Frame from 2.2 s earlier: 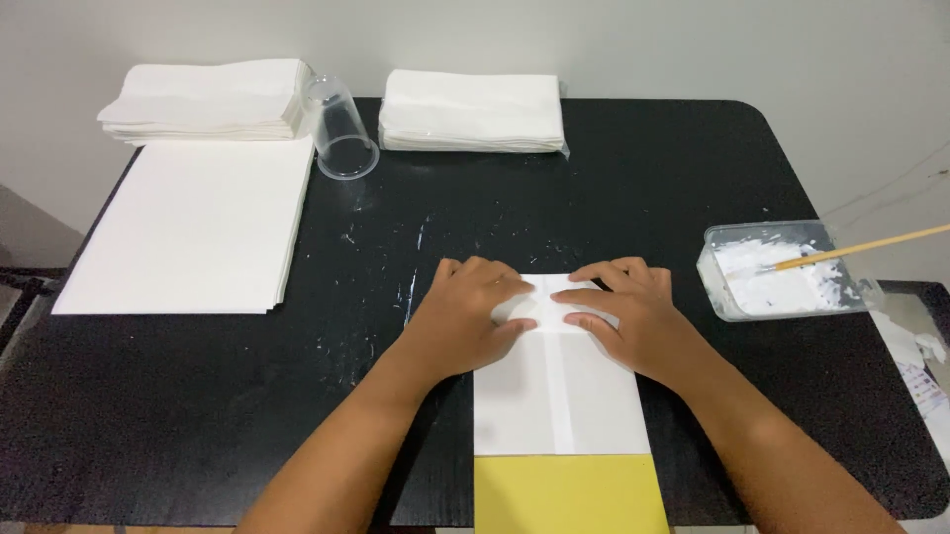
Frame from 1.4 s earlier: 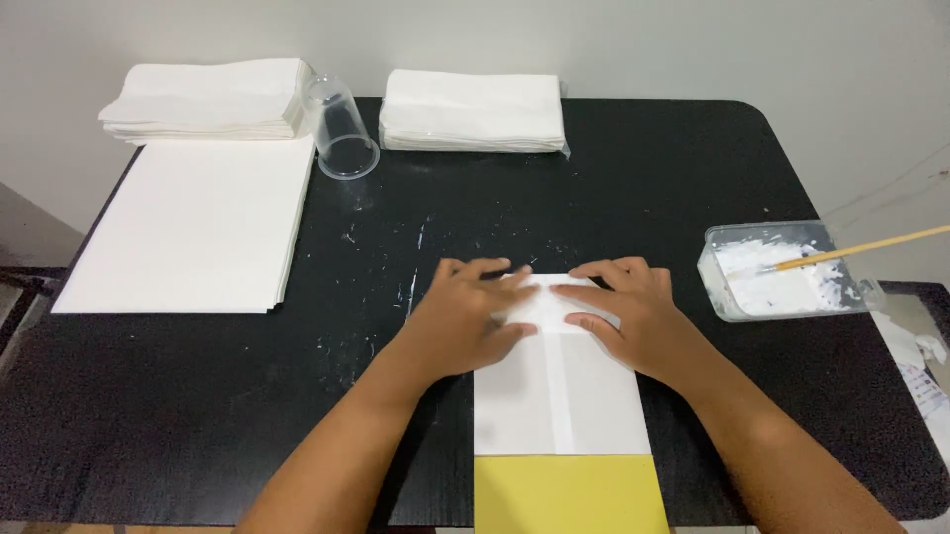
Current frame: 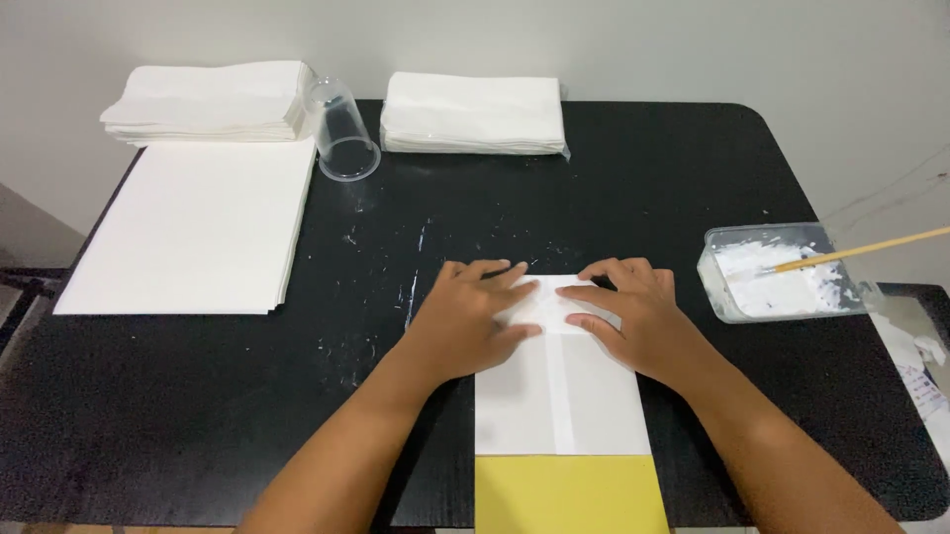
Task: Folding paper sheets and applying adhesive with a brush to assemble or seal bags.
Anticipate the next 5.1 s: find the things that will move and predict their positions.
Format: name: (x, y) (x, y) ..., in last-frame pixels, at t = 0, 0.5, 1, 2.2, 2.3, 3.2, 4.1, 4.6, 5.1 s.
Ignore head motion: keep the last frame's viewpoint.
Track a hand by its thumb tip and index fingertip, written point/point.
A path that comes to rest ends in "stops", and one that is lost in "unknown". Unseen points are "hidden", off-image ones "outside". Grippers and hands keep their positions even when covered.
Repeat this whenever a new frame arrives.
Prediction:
white paper bag: (558, 371) (558, 371) (557, 370) (560, 370) (559, 367) (560, 367) (565, 400) (561, 414) (559, 440)
yellow cardboard template: (568, 492) (568, 493) (568, 492) (569, 491) (569, 497) (570, 495) (574, 517) (510, 513) (520, 494)
left hand: (535, 329)/(536, 290) (538, 327)/(534, 286) (525, 315)/(522, 289) (534, 322)/(535, 298) (527, 312)/(521, 284) (521, 318)/(516, 288) (536, 310)/(542, 309) (540, 325)/(540, 303) (551, 363)/(540, 358)
right hand: (572, 318)/(561, 299) (573, 317)/(558, 299) (573, 318)/(559, 303) (572, 319)/(560, 300) (574, 317)/(566, 288) (577, 316)/(563, 294) (571, 311)/(565, 296) (562, 350)/(571, 319) (550, 384)/(559, 367)

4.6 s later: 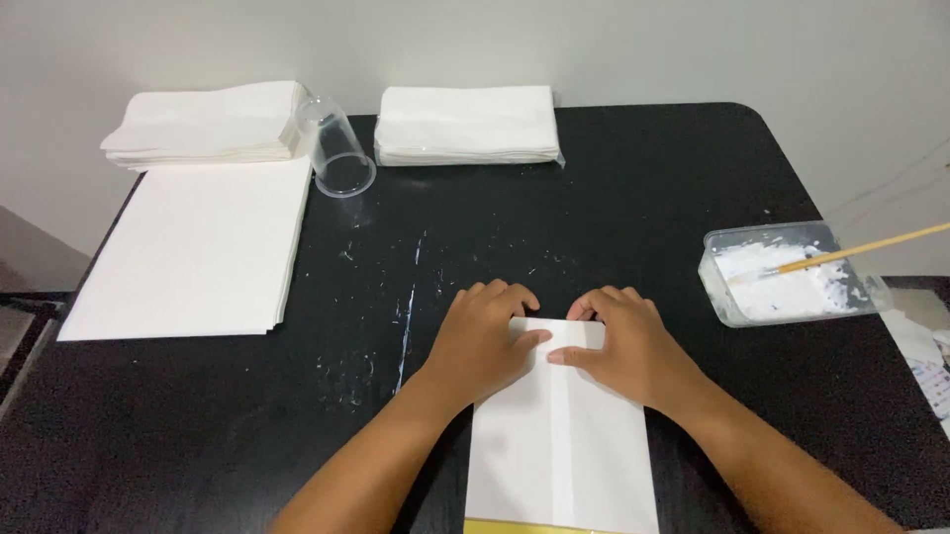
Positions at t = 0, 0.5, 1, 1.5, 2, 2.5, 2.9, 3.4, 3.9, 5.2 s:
white paper bag: (561, 424) (558, 453) (604, 365) (703, 222) (655, 217) (644, 218) (677, 207) (894, 135) (674, 122) hidden
yellow cardboard template: (512, 528) (522, 508) (532, 489) (494, 261) (444, 247) (438, 248) (444, 238) (425, 137) (393, 117) (532, 173)
left hand: (537, 334)/(536, 312) (547, 373)/(536, 369) (467, 259)/(505, 261) (454, 279)/(455, 251) (412, 252)/(400, 223) (409, 253)/(397, 222) (395, 243)/(376, 217) (300, 209)/(284, 181) (293, 203)/(286, 177) (409, 230)/(417, 224)
right hand: (561, 359)/(569, 326) (549, 394)/(558, 377) (658, 282)/(657, 282) (822, 213)/(839, 211) (780, 211)/(797, 213) (762, 218)/(778, 218) (788, 209)/(803, 215) outside (773, 140)/(778, 164) (622, 167)/(608, 155)

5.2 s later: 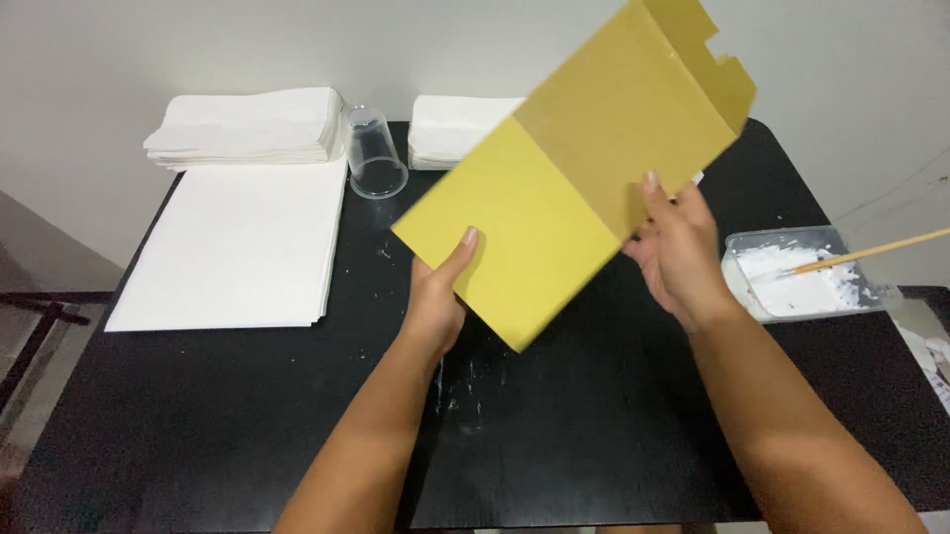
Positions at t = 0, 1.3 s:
yellow cardboard template: (576, 175) (580, 363)
left hand: (463, 226)/(464, 222) (516, 285)/(521, 253)
right hand: (661, 171)/(643, 160) (585, 303)/(595, 258)

